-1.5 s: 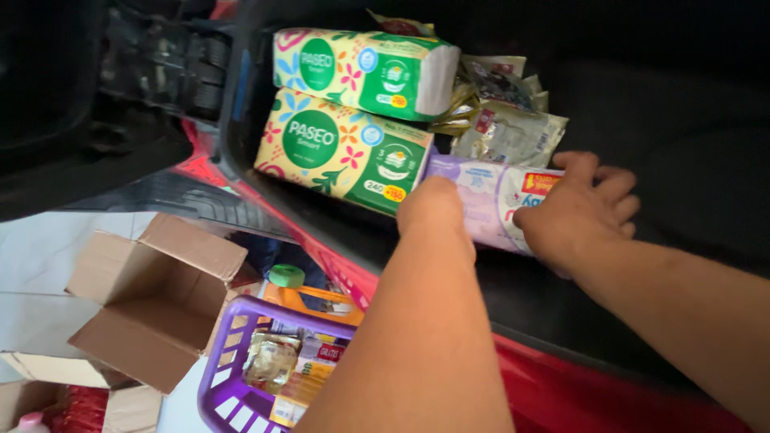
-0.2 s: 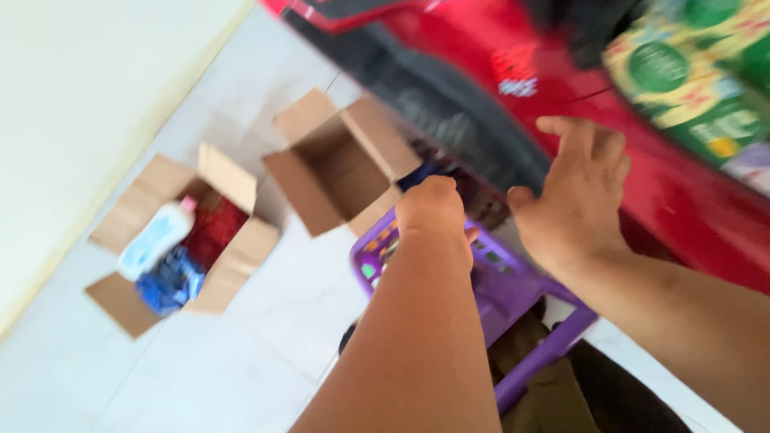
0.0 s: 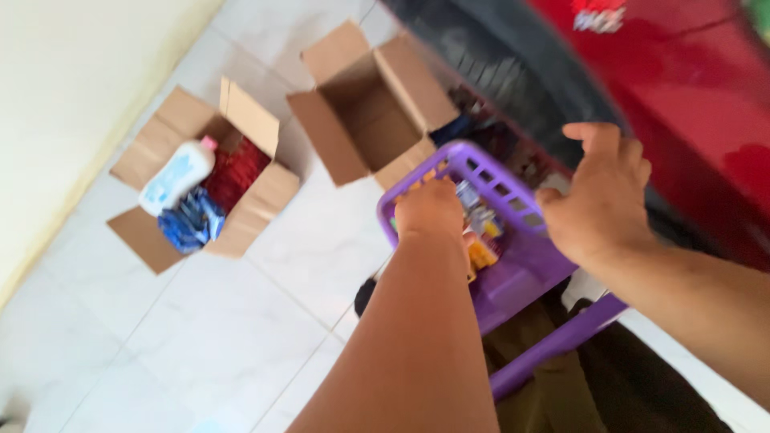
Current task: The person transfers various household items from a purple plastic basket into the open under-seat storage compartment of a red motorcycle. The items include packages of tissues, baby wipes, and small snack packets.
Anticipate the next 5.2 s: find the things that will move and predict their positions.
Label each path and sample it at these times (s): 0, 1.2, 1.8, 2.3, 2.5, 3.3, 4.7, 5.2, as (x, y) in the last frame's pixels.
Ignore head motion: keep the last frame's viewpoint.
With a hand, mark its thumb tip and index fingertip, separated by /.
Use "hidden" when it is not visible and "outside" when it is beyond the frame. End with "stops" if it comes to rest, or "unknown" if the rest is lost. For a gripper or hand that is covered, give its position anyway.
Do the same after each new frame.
bundle of yellow boxes: (478, 253) (459, 259) (508, 237) outside outside outside outside outside
left hand: (457, 185)/(463, 189) (449, 244)/(448, 240) (498, 191)/(465, 186) outside outside outside outside (497, 154)/(490, 176)
right hand: (543, 196)/(578, 128) (450, 241)/(463, 247) (508, 198)/(504, 209) outside outside outside outside (545, 193)/(548, 156)

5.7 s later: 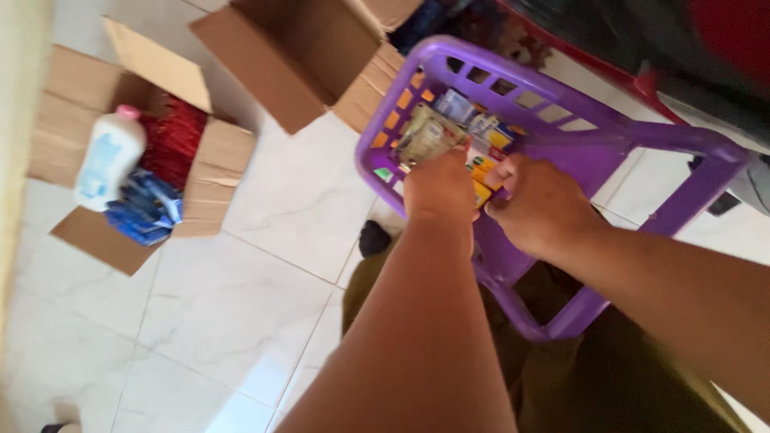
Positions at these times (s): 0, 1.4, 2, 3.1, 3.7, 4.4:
orange soap multipack: (484, 174) (495, 178) (640, 206) hidden hidden hidden
left hand: (462, 184)/(463, 149) (484, 159)/(479, 143) (721, 82)/(550, 114) unknown
right hand: (486, 205)/(497, 180) (497, 173)/(504, 158) (705, 228)/(715, 187) unknown

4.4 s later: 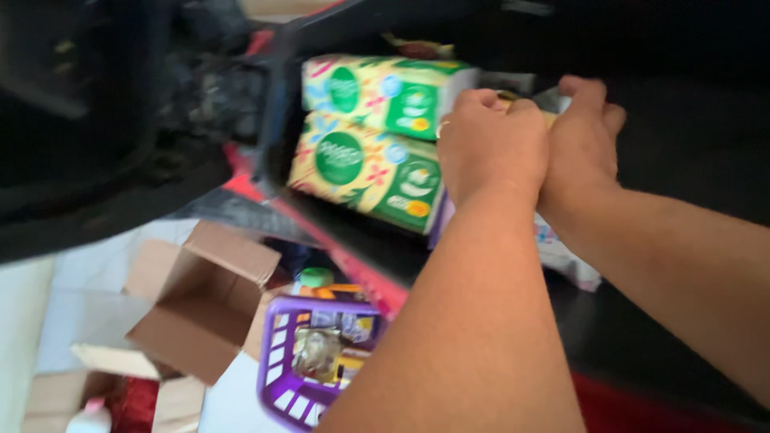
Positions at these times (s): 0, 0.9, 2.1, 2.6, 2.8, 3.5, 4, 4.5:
yellow pack with barcode: (351, 364) (351, 364) hidden (333, 343) (309, 361) (391, 260) (536, 244) (515, 271)
left hand: (518, 103)/(488, 97) (251, 353)/(258, 349) (343, 316)/(348, 321) (315, 336)/(304, 326) (289, 340)/(266, 332) (362, 222)/(346, 224) (521, 203)/(501, 216) (505, 220)/(486, 238)
right hand: (557, 105)/(564, 87) (298, 343)/(294, 309) (351, 351)/(357, 328) (324, 341)/(327, 328) (293, 354)/(301, 341) (377, 235)/(401, 212) (545, 243)/(537, 209) (520, 254)/(507, 235)

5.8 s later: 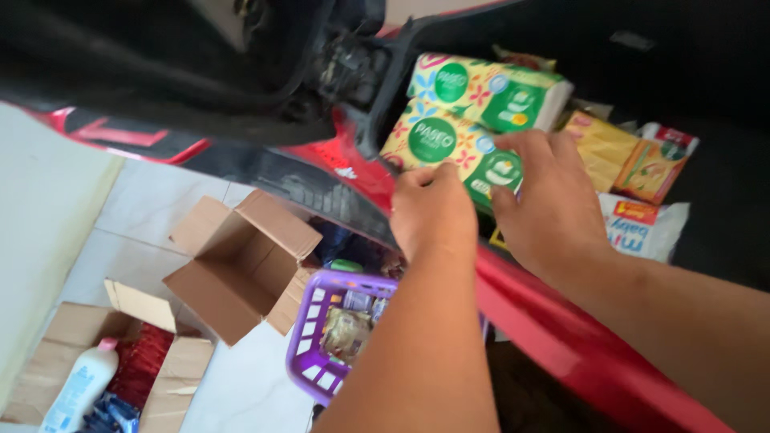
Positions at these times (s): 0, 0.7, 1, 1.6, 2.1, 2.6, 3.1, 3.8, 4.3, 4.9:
white and red box with barcode: (379, 343) (379, 343) (381, 330) (385, 312) (382, 318) (353, 305) (360, 239) (562, 205) (545, 207) hidden
left hand: (450, 162)/(437, 173) (306, 297)/(315, 304) (355, 303)/(356, 308) (376, 304)/(382, 302) (374, 313)/(374, 313) (343, 306)/(337, 311) (341, 244)/(328, 238) (542, 198)/(532, 207) (559, 219)/(525, 218) (438, 210)/(434, 205)
right hand: (500, 196)/(505, 145) (332, 338)/(334, 312) (353, 338)/(367, 327) (373, 318)/(376, 321) (373, 315)/(380, 322) (360, 321)/(375, 330) (384, 253)/(410, 257) (578, 224)/(598, 206) (552, 229)/(582, 215) (497, 216)/(506, 182)

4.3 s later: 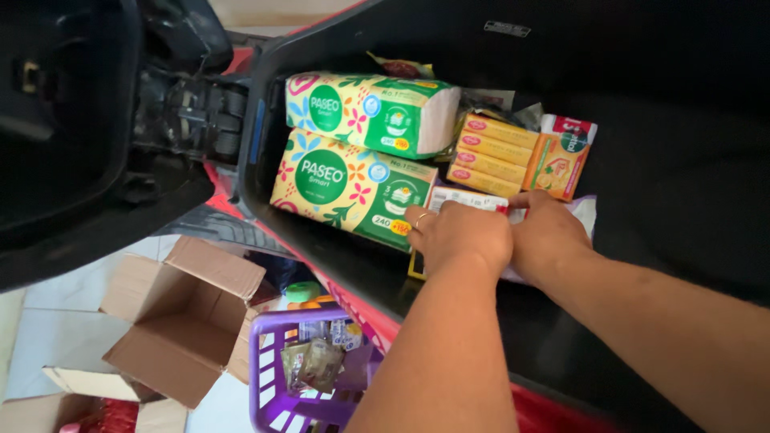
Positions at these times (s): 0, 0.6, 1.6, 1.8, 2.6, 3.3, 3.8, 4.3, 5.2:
white and red box with barcode: (472, 206) hidden hidden hidden hidden hidden (441, 229) stops
gold snack sachet: (316, 364) (316, 364) (316, 364) (316, 364) (320, 327) (241, 348) (301, 327) (515, 253) (520, 261)
left hand: (488, 218)/(455, 221) (334, 242)/(333, 233) (232, 386)/(241, 380) (283, 366)/(291, 366) (332, 342)/(335, 342) (245, 354)/(264, 351) (268, 299)/(265, 282) (470, 237)/(463, 236) (500, 249)/(488, 246)
right hand: (487, 228)/(520, 203) (401, 238)/(404, 194) (291, 393)/(305, 375) (306, 365)/(315, 362) (327, 337)/(339, 318) (258, 352)/(252, 357) (304, 286)/(294, 298) (530, 245)/(536, 231) (517, 247)/(515, 213)

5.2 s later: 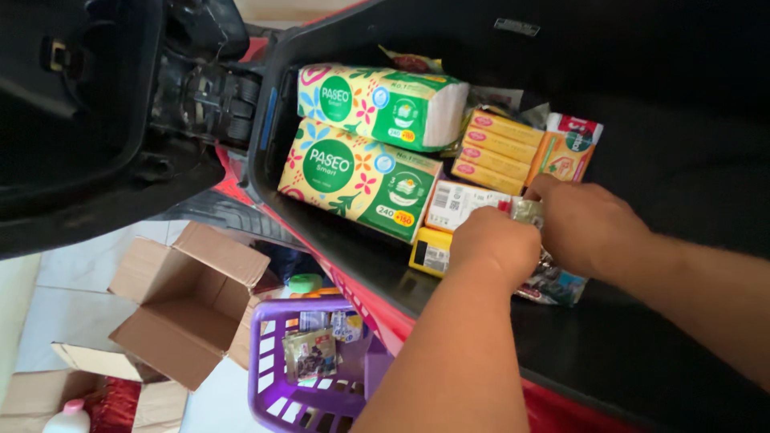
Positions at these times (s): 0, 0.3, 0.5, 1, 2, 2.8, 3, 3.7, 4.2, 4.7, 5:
gold snack sachet: (544, 250) (531, 249) (513, 276) (513, 276) (513, 276) (513, 276) (513, 276) (513, 276) (513, 276) hidden hidden
gold snack sachet: (310, 356) (310, 356) (310, 356) (310, 356) hidden (321, 332) (306, 338) (242, 322) (491, 235) (523, 255) (528, 256)
left hand: (522, 236)/(506, 234) (512, 233)/(501, 236) (485, 216)/(475, 211) (255, 278)/(253, 274) (283, 349)/(287, 348) (311, 335)/(310, 336) (291, 342)/(292, 338) (214, 333)/(216, 315) (466, 240)/(453, 239) (503, 250)/(488, 251) (508, 254)/(489, 254)
right hand: (539, 235)/(537, 200) (533, 249)/(538, 185) (532, 243)/(562, 157) (396, 247)/(378, 165) (314, 364)/(332, 337) (328, 340)/(333, 336) (317, 347)/(325, 336) (290, 324)/(318, 292) (514, 255)/(552, 224) (535, 273)/(545, 260) (545, 269)/(587, 244)

